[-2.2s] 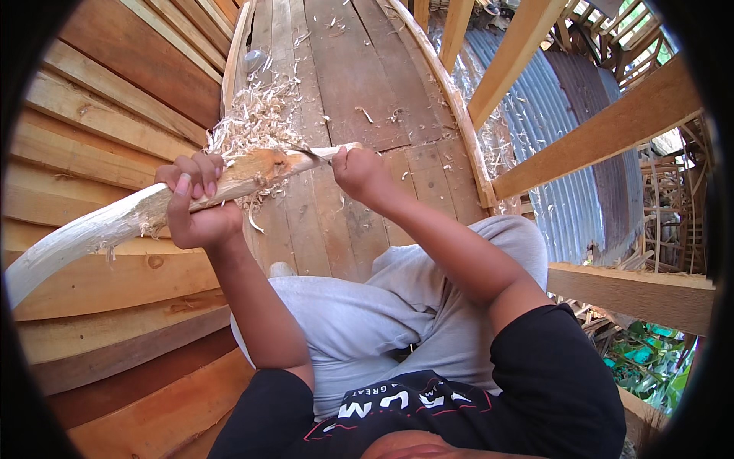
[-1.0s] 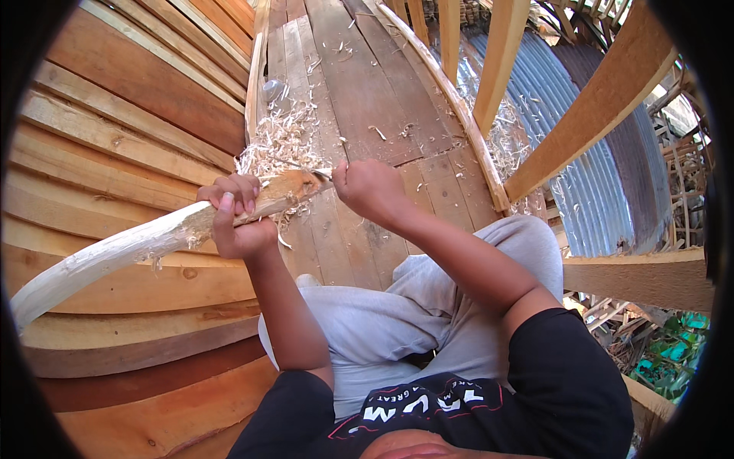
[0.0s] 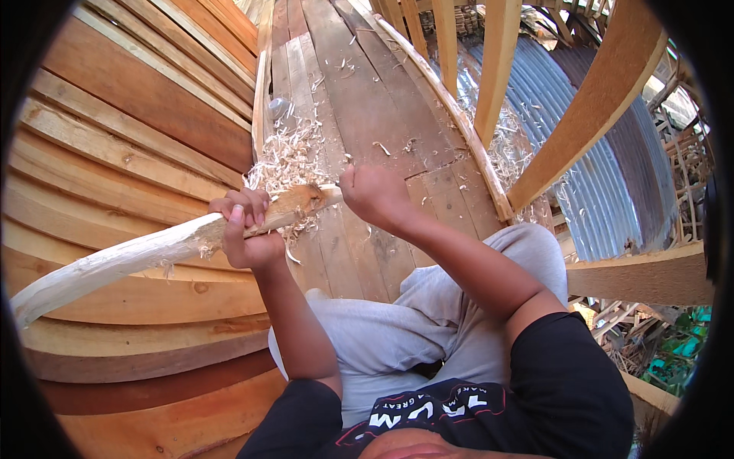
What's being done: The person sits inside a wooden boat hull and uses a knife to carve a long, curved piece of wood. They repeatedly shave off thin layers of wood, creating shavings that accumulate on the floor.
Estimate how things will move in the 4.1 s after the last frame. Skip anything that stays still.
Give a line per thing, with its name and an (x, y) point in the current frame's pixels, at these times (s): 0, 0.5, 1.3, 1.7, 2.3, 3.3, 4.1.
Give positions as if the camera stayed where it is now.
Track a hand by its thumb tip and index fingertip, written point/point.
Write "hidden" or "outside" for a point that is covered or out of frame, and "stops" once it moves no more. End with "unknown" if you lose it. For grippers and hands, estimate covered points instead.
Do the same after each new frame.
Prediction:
long pale wooden pole: (270, 213) (270, 211) (277, 209) (278, 210) (235, 220) (233, 223) (231, 225)
knife with a dark handle: (339, 186) (384, 183) (369, 188) (376, 181) (381, 180) (373, 183) (388, 185)
left hand: (240, 212)/(234, 221) (238, 212)/(232, 218) (251, 208)/(244, 214) (254, 210)/(246, 213) (263, 201)/(254, 209) (252, 209)/(245, 214) (245, 216)/(236, 215)
right hand: (350, 169)/(360, 190) (396, 175)/(404, 184) (377, 175)/(384, 187) (390, 175)/(398, 189) (385, 175)/(396, 184) (379, 175)/(392, 193) (397, 179)/(406, 193)

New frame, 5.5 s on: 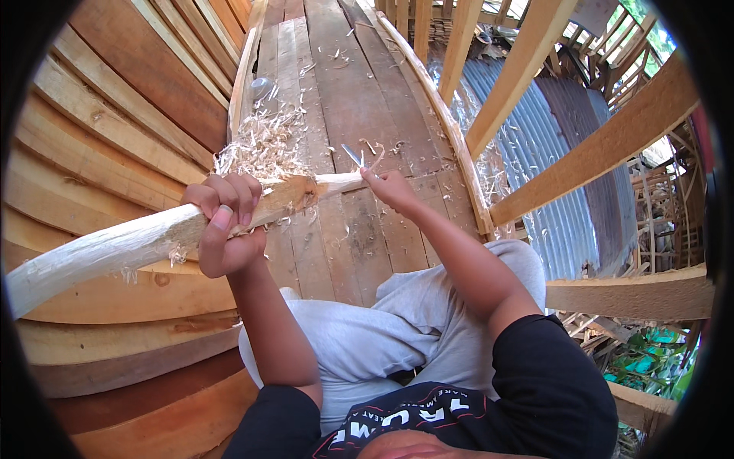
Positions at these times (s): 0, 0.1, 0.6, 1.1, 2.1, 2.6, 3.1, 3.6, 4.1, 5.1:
long pale wooden pole: (262, 204) (259, 205) (244, 209) (248, 211) (272, 230) (269, 230) (267, 229) (245, 240) (237, 254) (191, 268)
knife with a dark handle: (360, 165) (359, 166) (370, 163) (369, 163) (366, 188) (362, 181) (368, 185) (412, 135) (385, 157) (417, 122)
left hand: (222, 218)/(212, 216) (217, 221)/(207, 220) (194, 230)/(188, 229) (198, 241)/(190, 239) (229, 289)/(219, 275) (227, 287)/(214, 275) (223, 284)/(209, 275) (203, 305)/(189, 294) (193, 313)/(178, 300) (158, 304)/(152, 297)
right hand: (361, 172)/(381, 195) (363, 169)/(385, 192) (375, 158)/(382, 181) (362, 167)/(380, 186) (372, 182)/(387, 198) (363, 175)/(376, 197) (364, 177)/(378, 193) (401, 137)/(390, 146) (395, 172)/(394, 161) (396, 122)/(398, 128)

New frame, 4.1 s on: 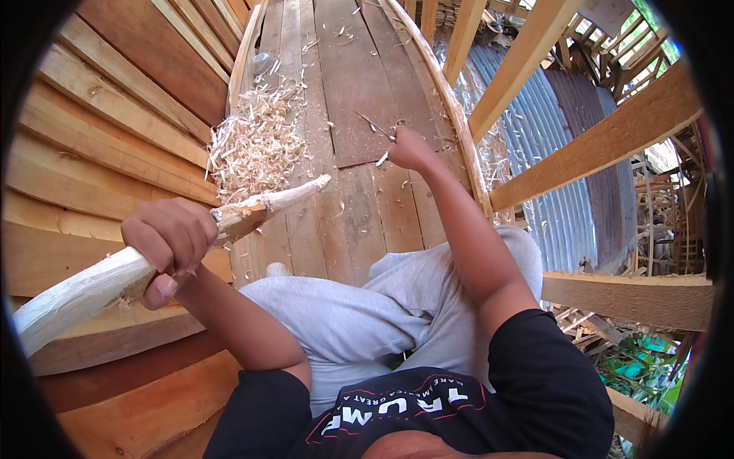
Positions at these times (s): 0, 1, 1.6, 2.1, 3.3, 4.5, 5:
long pale wooden pole: (222, 223) (177, 237) (164, 236) (167, 236) (150, 252) (160, 245) (149, 252)
knife with a dark handle: (387, 134) (410, 103) (356, 122) (293, 108) (291, 148) (308, 182) (308, 182)
left hand: (174, 283)/(162, 270) (143, 274)/(138, 267) (132, 282)/(132, 275) (134, 283)/(133, 276) (123, 307)/(122, 298) (124, 299)/(123, 292) (122, 293)/(122, 290)
right hand: (395, 150)/(395, 139) (399, 100)/(402, 106) (379, 127)/(382, 121) (307, 111)/(304, 112) (335, 144)/(335, 143) (292, 154)/(284, 149) (328, 207)/(324, 203)

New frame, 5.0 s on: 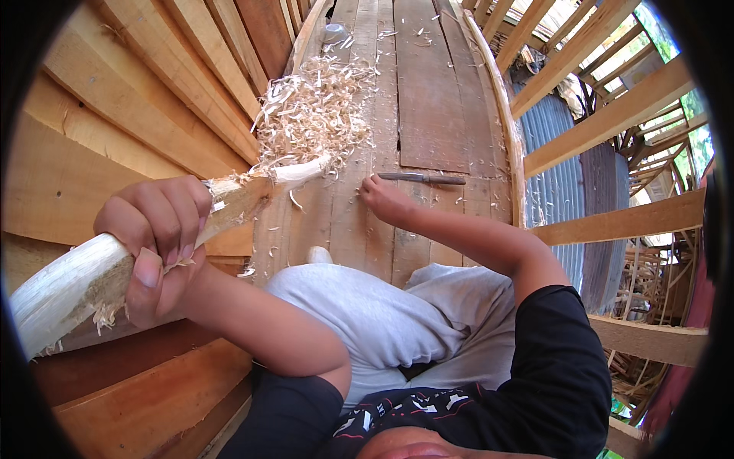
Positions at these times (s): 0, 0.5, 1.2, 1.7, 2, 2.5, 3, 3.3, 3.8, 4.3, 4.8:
long pale wooden pole: (218, 205) (210, 216) (187, 222) (201, 219) (203, 219) (202, 218) (203, 216) (204, 215) (205, 213) (215, 216) (224, 218)
knife with a dark handle: (422, 178) (422, 178) (422, 178) (422, 178) (422, 178) (422, 178) (422, 178) (422, 178) (420, 176) (436, 152) (455, 127)
left hand: (153, 268)/(146, 257) (151, 252)/(140, 245) (133, 252)/(126, 254) (140, 250)/(134, 248) (141, 251)/(132, 248) (143, 243)/(137, 246) unknown
right hand: (373, 201)/(369, 196) (323, 122)/(316, 117) (305, 191)/(311, 187) (386, 168)/(380, 164) (383, 203)/(379, 198) (354, 126)/(345, 117) (356, 230)/(357, 227) (329, 155)/(316, 147) (429, 185)/(432, 185) (437, 154)/(442, 152) (410, 189)/(422, 175)

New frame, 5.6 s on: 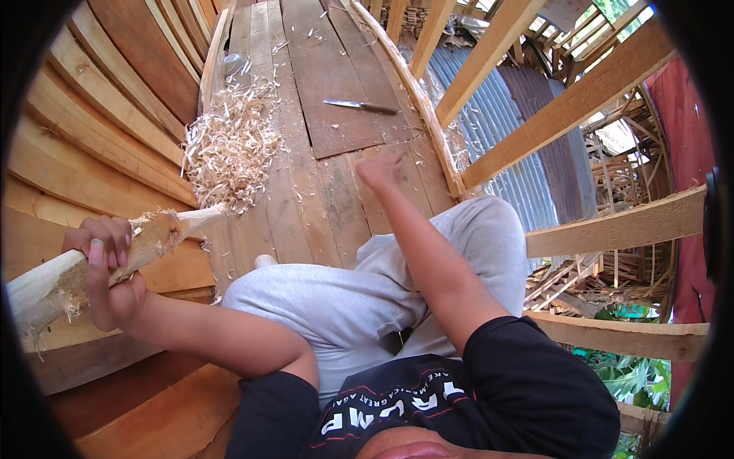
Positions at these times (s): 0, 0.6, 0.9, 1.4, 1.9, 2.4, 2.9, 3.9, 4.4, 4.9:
long pale wooden pole: (142, 241) (140, 235) (156, 227) (151, 230) (154, 219) (137, 237) (141, 233) (144, 230) (139, 232) (128, 249)
left hand: (98, 250)/(96, 257) (94, 251)/(91, 259) (105, 238)/(100, 247) (102, 247)/(98, 255) (100, 264)/(98, 268) (89, 291)/(91, 294) (91, 282)/(94, 288) (91, 284)/(93, 289) (90, 286)/(92, 287) (87, 298)/(87, 295)
right hand: (370, 162)/(391, 150) (403, 137)/(410, 122) (406, 131)/(409, 119) (401, 129)/(406, 117) (377, 120)/(376, 111) (359, 139)/(368, 123) (364, 144)/(389, 127) (339, 155)/(348, 127) (342, 155)/(328, 127) (355, 153)/(349, 146)

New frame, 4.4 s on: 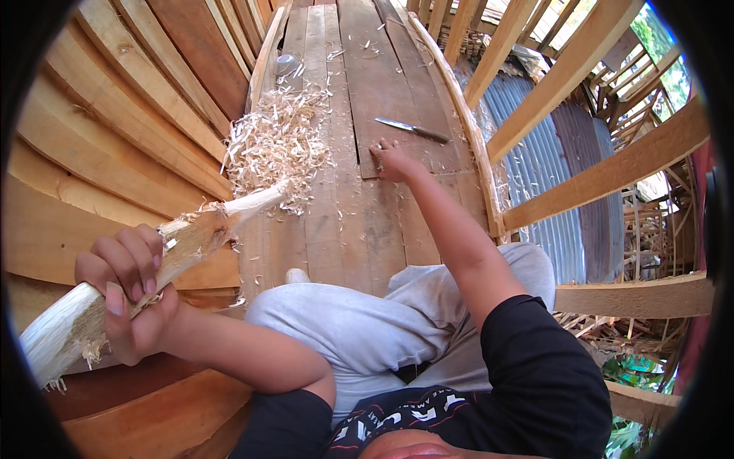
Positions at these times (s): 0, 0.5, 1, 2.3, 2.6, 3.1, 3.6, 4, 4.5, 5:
long pale wooden pole: (173, 247) (160, 264) (160, 260) (165, 258) (160, 262) (157, 264) (162, 254) (165, 248) (233, 200) (276, 166)
left hand: (115, 298)/(116, 294) (111, 309)/(110, 302) (108, 306)/(109, 299) (111, 308)/(112, 301) (108, 316)/(109, 309) (106, 320)/(106, 313) (103, 307)/(107, 303) (103, 299)/(106, 296) (167, 235)/(162, 230) (327, 167)/(311, 168)
right hand: (383, 176)/(372, 146) (396, 176)/(391, 168) (320, 146)/(325, 136) (332, 188)/(328, 175) (382, 189)/(405, 182) (371, 270)/(344, 261) (371, 270)/(344, 258) (365, 222)/(350, 194) (424, 142)/(424, 131) (419, 144)/(423, 140)

